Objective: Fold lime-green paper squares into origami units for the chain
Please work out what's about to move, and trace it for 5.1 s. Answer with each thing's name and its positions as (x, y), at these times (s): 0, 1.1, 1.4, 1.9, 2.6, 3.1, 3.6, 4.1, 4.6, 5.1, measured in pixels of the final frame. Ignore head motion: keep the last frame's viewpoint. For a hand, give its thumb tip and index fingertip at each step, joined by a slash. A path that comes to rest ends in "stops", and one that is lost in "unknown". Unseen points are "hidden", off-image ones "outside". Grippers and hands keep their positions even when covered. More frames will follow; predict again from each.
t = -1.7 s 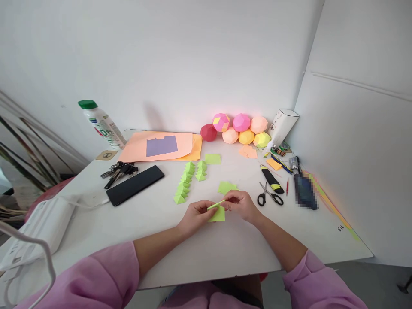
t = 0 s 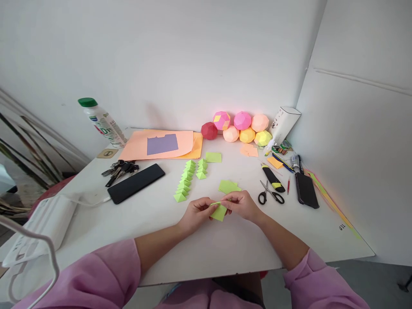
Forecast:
lime-green paper square: (219, 211) (218, 214) (219, 213) (217, 208) (218, 205) (223, 211) (219, 205) (217, 207) (223, 203) (221, 205)
left hand: (218, 206)/(218, 211) (216, 206)/(213, 211) (218, 206)/(215, 210) (214, 202)/(211, 207) (214, 200)/(218, 198) (218, 209)/(220, 199) (216, 205)/(219, 199) (216, 205)/(218, 204) (211, 197)/(211, 196) (212, 198)/(210, 200)
right hand: (223, 203)/(221, 205) (222, 207)/(222, 210) (222, 207)/(222, 208) (230, 196)/(230, 196) (223, 201)/(220, 193) (224, 201)/(221, 196) (222, 203)/(219, 200) (221, 204)/(219, 207) (228, 200)/(228, 201) (230, 197)/(232, 198)

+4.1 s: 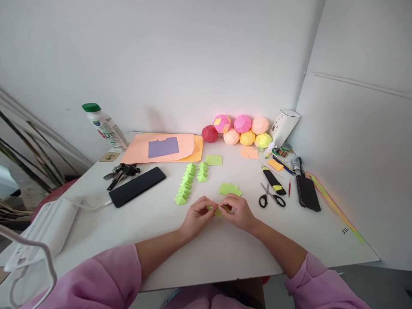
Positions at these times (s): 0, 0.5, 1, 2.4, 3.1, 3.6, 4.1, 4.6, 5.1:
lime-green paper square: (217, 210) (223, 206) (221, 208) (221, 203) (218, 203) stops
left hand: (216, 208)/(218, 207) (211, 200)/(211, 199) (212, 201)/(210, 203) (214, 204)/(213, 194) (216, 208)/(222, 205) (216, 204)/(218, 212) (220, 211)/(220, 209) (219, 208)/(220, 208) (219, 206)/(216, 212)
right hand: (221, 207)/(219, 210) (229, 203)/(228, 204) (230, 200)/(232, 201) (224, 199)/(225, 203) (221, 208)/(220, 215) (220, 215)/(219, 213) (221, 209)/(224, 212) (222, 206)/(223, 207) (222, 205)/(224, 206)

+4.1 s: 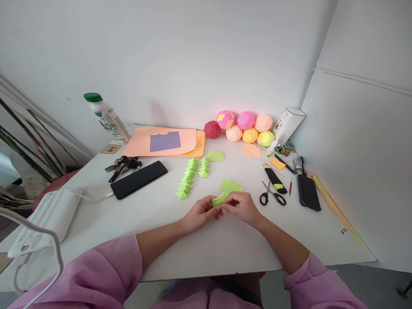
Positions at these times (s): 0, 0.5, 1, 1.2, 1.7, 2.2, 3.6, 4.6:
left hand: (221, 207)/(222, 206) (221, 205)/(221, 205) (220, 203)/(217, 208) (220, 202)/(216, 208) (220, 204)/(220, 206) (220, 202)/(219, 204) (221, 211)/(218, 215) (219, 205)/(213, 208)

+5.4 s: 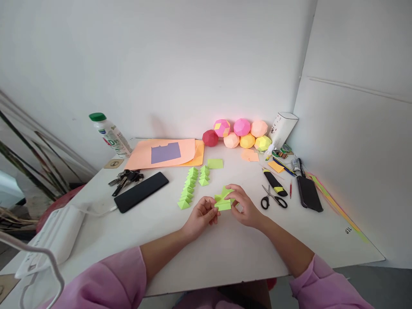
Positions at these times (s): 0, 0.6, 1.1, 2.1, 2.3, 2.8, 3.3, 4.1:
lime-green paper square: (223, 202) (224, 214) (224, 218) (220, 212) (221, 212) (222, 212) (221, 213) (225, 216)
left hand: (217, 207)/(214, 205) (221, 214)/(214, 211) (220, 216)/(225, 206) (222, 215)/(227, 212) (222, 216)/(227, 212) (222, 215)/(222, 216) (222, 215)/(222, 210) (221, 212)/(221, 211)
right hand: (233, 207)/(226, 202) (225, 211)/(230, 214) (225, 214)/(230, 216) (225, 211)/(225, 210) (225, 210)/(225, 210) (226, 207)/(226, 208) (224, 213)/(221, 210) (225, 212)/(224, 216)

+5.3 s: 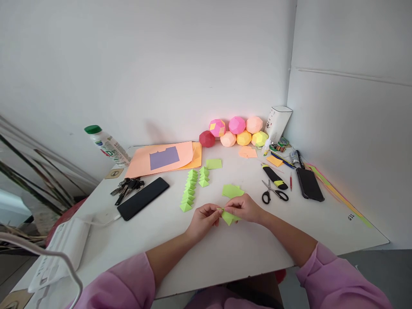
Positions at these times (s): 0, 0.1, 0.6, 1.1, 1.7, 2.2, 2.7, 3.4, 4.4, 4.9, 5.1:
lime-green paper square: (229, 216) (229, 216) (230, 218) (229, 220) (223, 216) (223, 217) (223, 213) stops
left hand: (222, 210)/(221, 213) (222, 210)/(221, 213) (220, 208)/(218, 219) (221, 210)/(219, 216) (220, 209)/(218, 212) (223, 212)/(220, 216) (221, 208)/(219, 212) (220, 206)/(218, 202) (221, 211)/(221, 202) (221, 210)/(224, 204) (221, 210)/(226, 207)
right hand: (226, 209)/(226, 215) (227, 209)/(226, 215) (226, 210)/(227, 215) (225, 212)/(226, 217) (226, 210)/(227, 213) (226, 214)/(227, 216) (227, 210)/(229, 211) (225, 206)/(226, 203) (224, 211)/(227, 212) (225, 209)/(230, 211) (225, 210)/(230, 209)

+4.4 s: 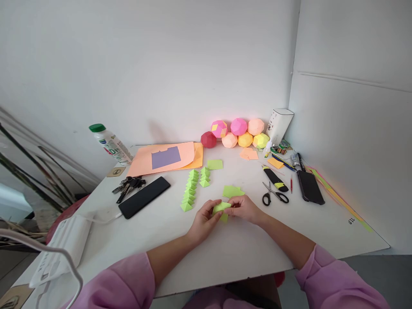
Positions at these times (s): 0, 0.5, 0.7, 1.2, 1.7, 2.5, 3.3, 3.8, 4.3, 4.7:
lime-green paper square: (223, 209) (224, 211) (224, 211) (225, 211) (225, 213) (225, 213) (223, 213) (223, 216) (222, 218) (222, 221)
left hand: (221, 211)/(222, 202) (222, 211)/(224, 205) (222, 211)/(226, 208) (223, 212)/(228, 213) (223, 214)/(229, 214) (224, 215)/(229, 217) (223, 211)/(223, 215) (221, 210)/(224, 214) (218, 209)/(223, 216) (222, 212)/(220, 215)
right hand: (225, 211)/(228, 213) (226, 210)/(230, 211) (225, 211)/(230, 210) (227, 208)/(226, 204) (227, 208)/(226, 206) (228, 206)/(228, 207) (226, 209)/(224, 209) (226, 209)/(224, 211) (225, 210)/(224, 212) (223, 213)/(224, 215)

